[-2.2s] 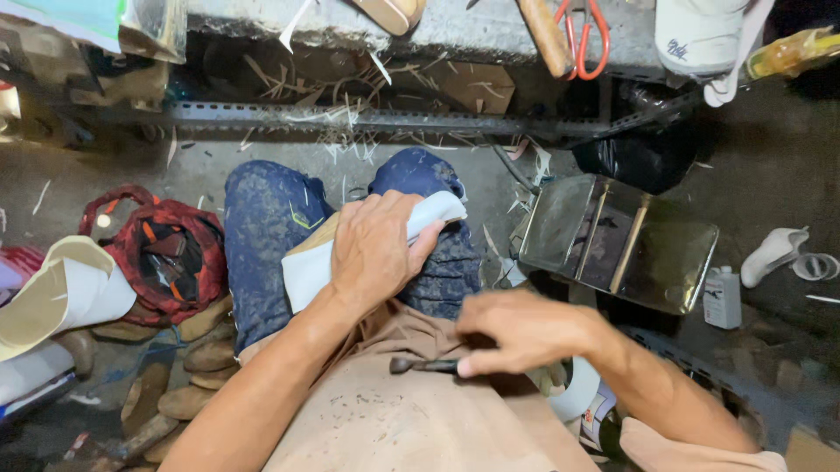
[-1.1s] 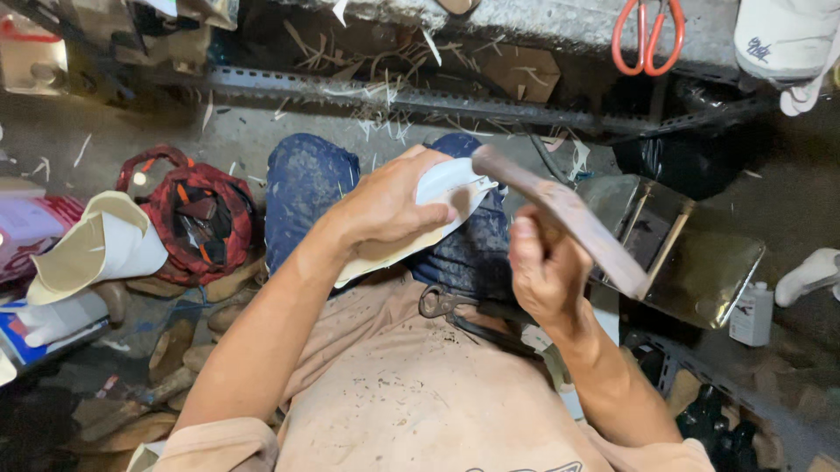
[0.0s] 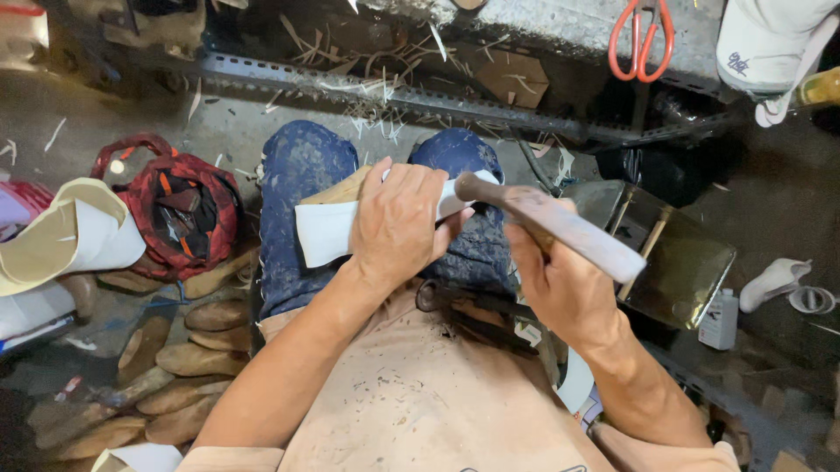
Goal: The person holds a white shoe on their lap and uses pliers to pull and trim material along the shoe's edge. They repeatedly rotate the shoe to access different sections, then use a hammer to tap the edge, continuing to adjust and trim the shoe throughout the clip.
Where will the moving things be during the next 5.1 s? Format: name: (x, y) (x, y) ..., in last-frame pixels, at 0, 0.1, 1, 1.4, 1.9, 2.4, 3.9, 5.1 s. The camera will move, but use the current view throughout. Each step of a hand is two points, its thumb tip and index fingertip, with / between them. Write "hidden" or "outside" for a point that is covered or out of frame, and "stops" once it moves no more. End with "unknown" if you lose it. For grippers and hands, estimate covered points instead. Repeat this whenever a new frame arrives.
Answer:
white shoe on wooden last: (391, 212) (390, 215) (417, 194) (412, 194) (416, 198) (420, 197) (404, 207) (380, 212)
cobbler's hammer with wooden handle: (546, 226) (532, 226) (600, 233) (542, 210) (559, 145) (536, 232) outside (575, 35)
left hand: (463, 214)/(444, 179) (455, 220)/(444, 179) (415, 226)/(400, 198) (418, 229)/(403, 204) (418, 234)/(405, 210) (420, 228)/(404, 203) (402, 249)/(393, 221) (336, 179)/(389, 165)
right hand: (487, 218)/(495, 202) (494, 217)/(493, 199) (549, 239)/(541, 231) (501, 209)/(501, 197) (509, 164)/(529, 202) (487, 236)/(498, 242) outside (484, 305)/(497, 297)

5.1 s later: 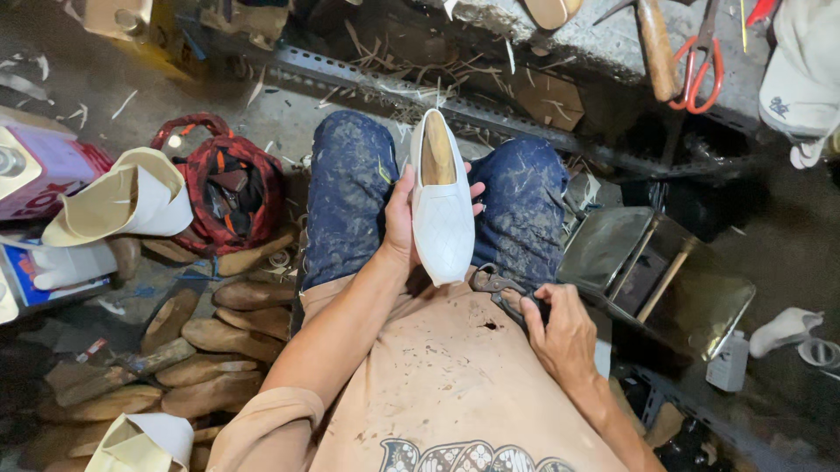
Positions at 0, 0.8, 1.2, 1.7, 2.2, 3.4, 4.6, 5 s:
white shoe on wooden last: (441, 201) (474, 202) (497, 201) (529, 218) (506, 201) (521, 208) (525, 215) (526, 213)
black-handled pincer pliers: (512, 294) (560, 272) (563, 229) (592, 257) (579, 247) (586, 259) (598, 250) (598, 245)
left hand: (408, 165)/(454, 159) (492, 173)/(470, 131) (498, 199)/(503, 152) (538, 231)/(549, 184) (515, 200)/(519, 153) (525, 206)/(531, 167) (525, 234)/(560, 211) (527, 234)/(546, 173)
right hand: (526, 301)/(539, 296) (541, 284)/(522, 277) (545, 263)/(542, 238) (603, 308)/(606, 273) (562, 276)/(565, 302) (564, 286)/(562, 305) (589, 285)/(559, 295) (591, 284)/(605, 318)

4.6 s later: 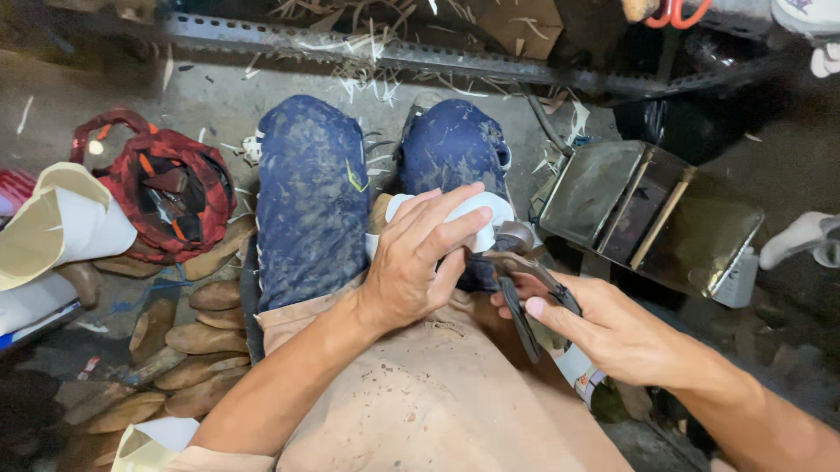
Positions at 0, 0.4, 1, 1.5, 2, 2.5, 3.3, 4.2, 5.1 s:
white shoe on wooden last: (446, 223) (446, 221) (419, 194) (431, 217) (426, 227) (410, 204) (412, 201) (437, 224) (435, 238)
black-handled pincer pliers: (522, 278) (534, 271) (492, 251) (491, 272) (481, 259) (468, 235) (468, 236) (498, 269) (481, 265)
left hand: (454, 240)/(485, 216) (457, 240)/(459, 172) (429, 217)/(435, 154) (437, 243)/(449, 180) (443, 230)/(450, 185) (408, 190)/(425, 147) (409, 188)/(433, 151) (449, 237)/(465, 191) (451, 240)/(467, 201)
right hand: (528, 303)/(501, 307) (533, 297)/(552, 335) (477, 266)/(481, 281) (478, 281)/(476, 277) (479, 288)/(479, 287) (475, 257)/(468, 269) (476, 251)/(447, 246) (502, 284)/(496, 272) (479, 291)/(491, 311)

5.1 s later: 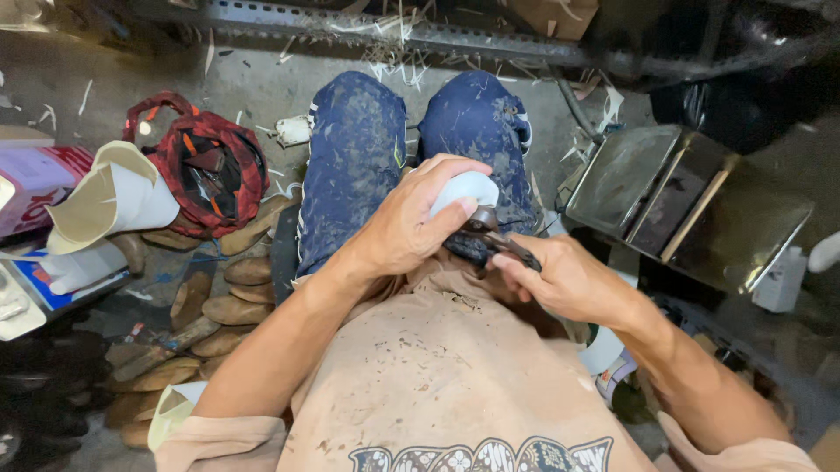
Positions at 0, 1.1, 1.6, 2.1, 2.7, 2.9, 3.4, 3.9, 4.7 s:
white shoe on wooden last: (455, 203) (460, 186) (458, 187) (431, 172) (422, 167) (421, 158) (424, 163) (418, 166) (427, 181)
cobbler's hammer with wooden handle: hidden (647, 155) (594, 146) (655, 112) (470, 158) (495, 159) (494, 159) (591, 132) (544, 197)
black-handled pincer pliers: (503, 244) (490, 285) stops
left hand: (471, 204)/(488, 168) (484, 194)/(457, 120) (485, 189)/(451, 115) (436, 143)/(383, 77) (429, 138)/(388, 76) (428, 135)/(382, 74) (426, 138)/(382, 78) (441, 132)/(438, 67) (489, 179)/(467, 113)
right hand: (498, 262)/(509, 283) (599, 177)/(589, 140) (547, 177)/(535, 148) (660, 105)/(622, 86) (441, 157)/(461, 159) (473, 169)/(480, 153) (472, 174)/(473, 164) (558, 156)/(543, 150) (508, 200)/(518, 200)

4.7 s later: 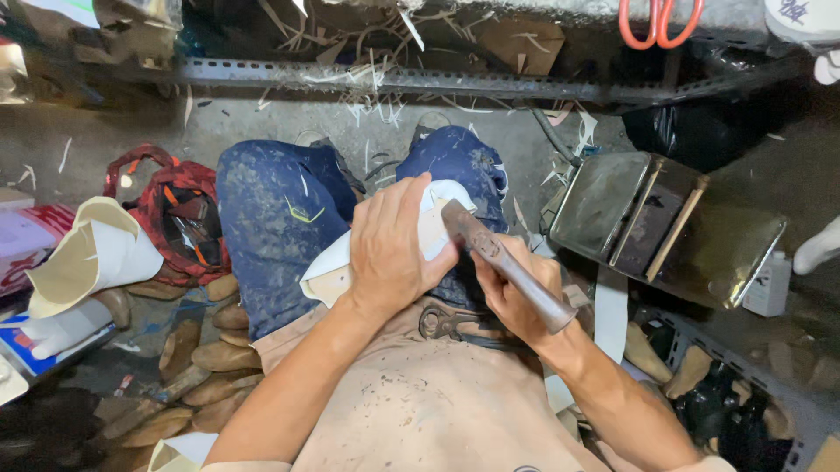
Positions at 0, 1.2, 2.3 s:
white shoe on wooden last: (394, 243) (390, 248) (370, 315)
cobbler's hammer with wooden handle: (503, 262) (546, 274) (511, 30)
left hand: (454, 235)/(427, 177) (463, 238)/(424, 184) (402, 359)/(378, 319)
right hand: (475, 255)/(486, 252) (525, 259)/(528, 246) (482, 338)/(494, 319)

